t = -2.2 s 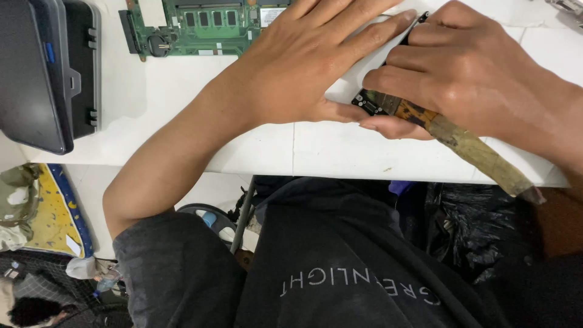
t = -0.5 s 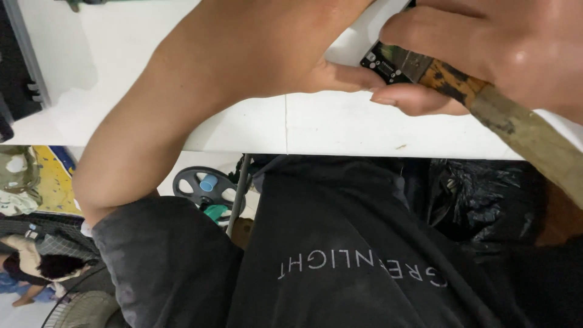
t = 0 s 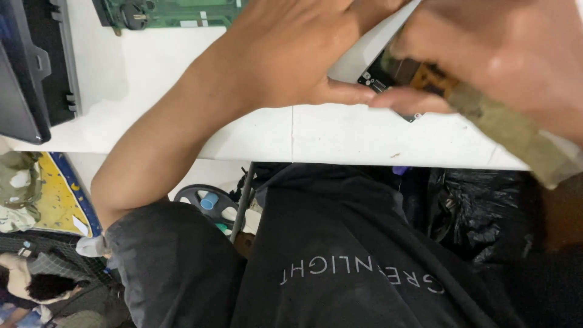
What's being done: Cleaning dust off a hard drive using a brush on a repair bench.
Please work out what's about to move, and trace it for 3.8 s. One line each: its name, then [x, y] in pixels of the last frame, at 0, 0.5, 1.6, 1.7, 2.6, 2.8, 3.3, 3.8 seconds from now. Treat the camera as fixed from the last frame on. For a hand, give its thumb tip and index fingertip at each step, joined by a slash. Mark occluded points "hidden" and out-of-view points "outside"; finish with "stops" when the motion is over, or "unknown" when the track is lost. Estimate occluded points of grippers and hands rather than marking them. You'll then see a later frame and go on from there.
paintbrush with tape-wrapped handle: [478, 111] [490, 101] [493, 107] [488, 94] [483, 113] [481, 111] [484, 115] [482, 116]
right hand: [375, 99]/[413, 57] [377, 84]/[402, 52] [373, 97]/[407, 62] [373, 81]/[408, 48] [375, 97]/[417, 59] [375, 94]/[415, 56] [374, 97]/[402, 61] [373, 99]/[405, 64]

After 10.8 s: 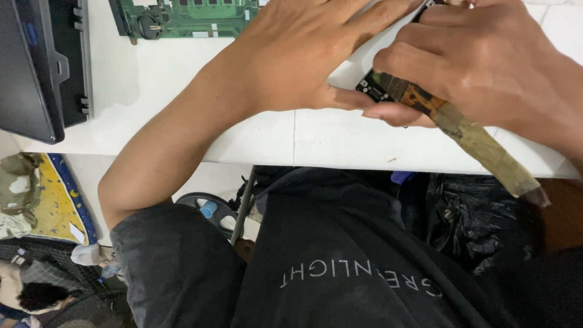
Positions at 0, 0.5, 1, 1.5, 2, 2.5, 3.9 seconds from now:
paintbrush with tape-wrapped handle: [457, 127] [472, 107] [474, 114] stops
left hand: [383, 112]/outside [388, 105]/outside [382, 108]/outside [384, 109]/outside [389, 105]/outside stops
right hand: [367, 105]/[394, 66] [372, 100]/[397, 55] [368, 101]/[397, 59] [372, 105]/[402, 60] [373, 95]/[400, 57] [373, 99]/[394, 58] [372, 90]/[396, 61]

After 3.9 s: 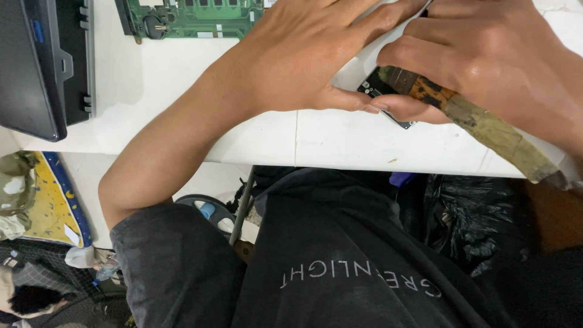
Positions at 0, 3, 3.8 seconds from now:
right hand: [374, 92]/[397, 65] [379, 98]/[409, 56] [373, 92]/[401, 55]

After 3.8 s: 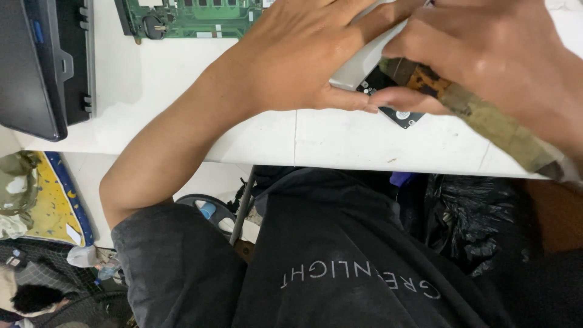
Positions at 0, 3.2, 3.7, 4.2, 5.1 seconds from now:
paintbrush with tape-wrapped handle: [471, 109] [454, 122] [453, 122] [456, 121] [459, 118]
right hand: [372, 92]/[399, 55] [373, 97]/[395, 67] [377, 88]/[398, 66] [374, 99]/[412, 65] [369, 106]/[407, 64]

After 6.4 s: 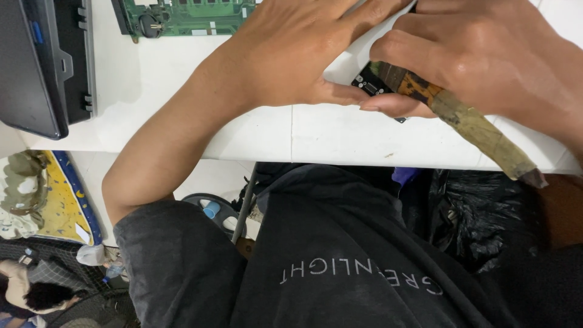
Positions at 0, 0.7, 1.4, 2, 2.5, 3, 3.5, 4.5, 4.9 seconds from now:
paintbrush with tape-wrapped handle: [454, 113] [453, 114] [445, 130] [463, 110] [469, 114] [468, 110] [503, 49] [463, 114] [501, 80]
left hand: [380, 106]/outside [376, 107]/outside [382, 106]/outside [390, 105]/outside [385, 103]/outside [378, 98]/[385, 31] [378, 103]/[335, 83] [415, 87]/outside [400, 109]/outside
right hand: [368, 95]/[402, 57] [364, 103]/[390, 59] [355, 111]/[397, 81] [361, 102]/[397, 68] [366, 98]/[403, 67] [368, 95]/[405, 62] [395, 53]/[412, 37] [373, 82]/[400, 63] [384, 65]/[408, 48]

